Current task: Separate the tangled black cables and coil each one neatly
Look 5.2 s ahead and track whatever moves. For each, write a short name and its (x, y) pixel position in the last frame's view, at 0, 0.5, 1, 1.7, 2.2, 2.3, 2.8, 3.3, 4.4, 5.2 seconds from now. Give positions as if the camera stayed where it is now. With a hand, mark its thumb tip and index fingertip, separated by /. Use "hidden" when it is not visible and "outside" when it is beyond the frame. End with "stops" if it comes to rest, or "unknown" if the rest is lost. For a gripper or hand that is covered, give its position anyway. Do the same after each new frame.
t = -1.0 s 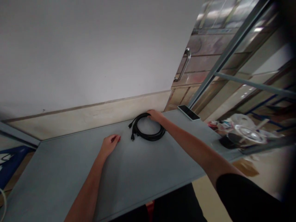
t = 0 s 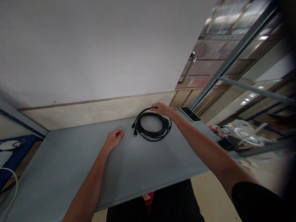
black HDMI cable: (154, 126) (152, 130) (145, 137) (131, 143) (135, 145) (135, 144) (143, 145) (142, 146) (130, 156) (127, 143)
left hand: (123, 132)/(124, 134) (123, 133)/(124, 135) (123, 130)/(126, 130) (117, 129)/(117, 128) (118, 132)/(119, 132) (114, 132)/(115, 132) (96, 133)/(97, 133) (96, 131)/(96, 133) (120, 130)/(121, 130) (98, 131)/(98, 129)
right hand: (151, 109)/(151, 110) (152, 118)/(152, 117) (141, 121)/(146, 123) (138, 125)/(133, 121) (142, 127)/(139, 127) (145, 126)/(141, 125) (152, 119)/(150, 118) (152, 121)/(150, 120) (130, 130)/(126, 129) (141, 121)/(139, 119)

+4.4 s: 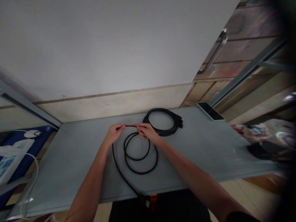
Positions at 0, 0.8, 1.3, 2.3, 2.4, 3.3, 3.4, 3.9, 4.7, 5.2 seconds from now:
black HDMI cable: (136, 154) (133, 140) (132, 148) (130, 149) (128, 147) (131, 152) (132, 156) (135, 160) (132, 154) (133, 156)
left hand: (126, 126)/(127, 126) (104, 126)/(104, 124) (117, 127)/(116, 119) (109, 124)/(109, 122) unknown
right hand: (136, 127)/(133, 126) (150, 118)/(147, 115) (139, 128)/(139, 124) (145, 123)/(140, 120) (147, 123)/(142, 120) (138, 131)/(133, 129) (138, 131)/(133, 128) (136, 129)/(132, 127) (152, 120)/(146, 115) (152, 123)/(146, 120)

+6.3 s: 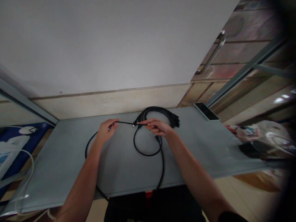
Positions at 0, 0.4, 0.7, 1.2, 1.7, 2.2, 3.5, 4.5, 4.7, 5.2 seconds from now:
black HDMI cable: (127, 159) (124, 157) (122, 154) (121, 150) (120, 156) (119, 156) (119, 154) (114, 149) (114, 148) (116, 150)
left hand: (117, 124)/(119, 121) (101, 117)/(99, 121) unknown
right hand: (148, 126)/(140, 123) (154, 123)/(146, 120) (160, 116)/(154, 112) (154, 121)/(147, 118) (143, 127)/(139, 126) (145, 127)/(141, 128) (159, 109)/(157, 111) (162, 113)/(158, 108) (155, 117)/(149, 112) (159, 108)/(151, 115)

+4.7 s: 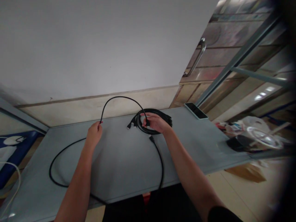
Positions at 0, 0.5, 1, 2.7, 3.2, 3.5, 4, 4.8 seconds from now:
black HDMI cable: (109, 152) (111, 154) (112, 155) (126, 151) (124, 154) (124, 153) (126, 150) (132, 163)
left hand: (101, 124)/(103, 122) (109, 126)/(110, 125) (113, 128)/(115, 127) (112, 126)/(110, 133) (116, 131)/(111, 133) (110, 130)/(110, 128) (112, 130)/(111, 129) (123, 134)/(127, 134)
right hand: (148, 119)/(142, 114) (151, 110)/(144, 116) (147, 115)/(143, 113) (156, 108)/(155, 111) (133, 136)/(128, 135) (138, 123)/(134, 122) (147, 114)/(150, 118) (127, 134)/(124, 132)

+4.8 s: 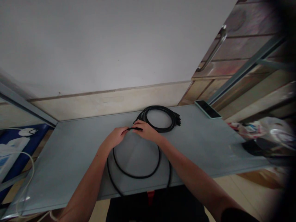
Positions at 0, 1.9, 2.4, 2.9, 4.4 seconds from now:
black HDMI cable: (138, 160) (130, 146) (133, 157) (137, 139) (139, 136)
right hand: (134, 131)/(130, 129) (145, 114)/(145, 118) (134, 130)/(132, 133) (149, 112)/(147, 117) (150, 114)/(148, 116)

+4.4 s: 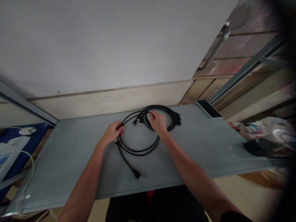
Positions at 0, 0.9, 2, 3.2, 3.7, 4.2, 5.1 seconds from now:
black HDMI cable: (138, 136) (136, 133) (140, 153) (142, 153) (141, 150) (134, 148) (134, 140)
left hand: (125, 127)/(124, 128) (115, 117)/(121, 118) (114, 118)/(123, 116) (120, 120)/(121, 114) (128, 122)/(131, 121) unknown
right hand: (150, 113)/(148, 115) (145, 115)/(143, 114) (125, 145)/(123, 129) (126, 137)/(125, 132) (130, 129)/(131, 126) (135, 128)/(135, 124) (140, 121)/(137, 119)

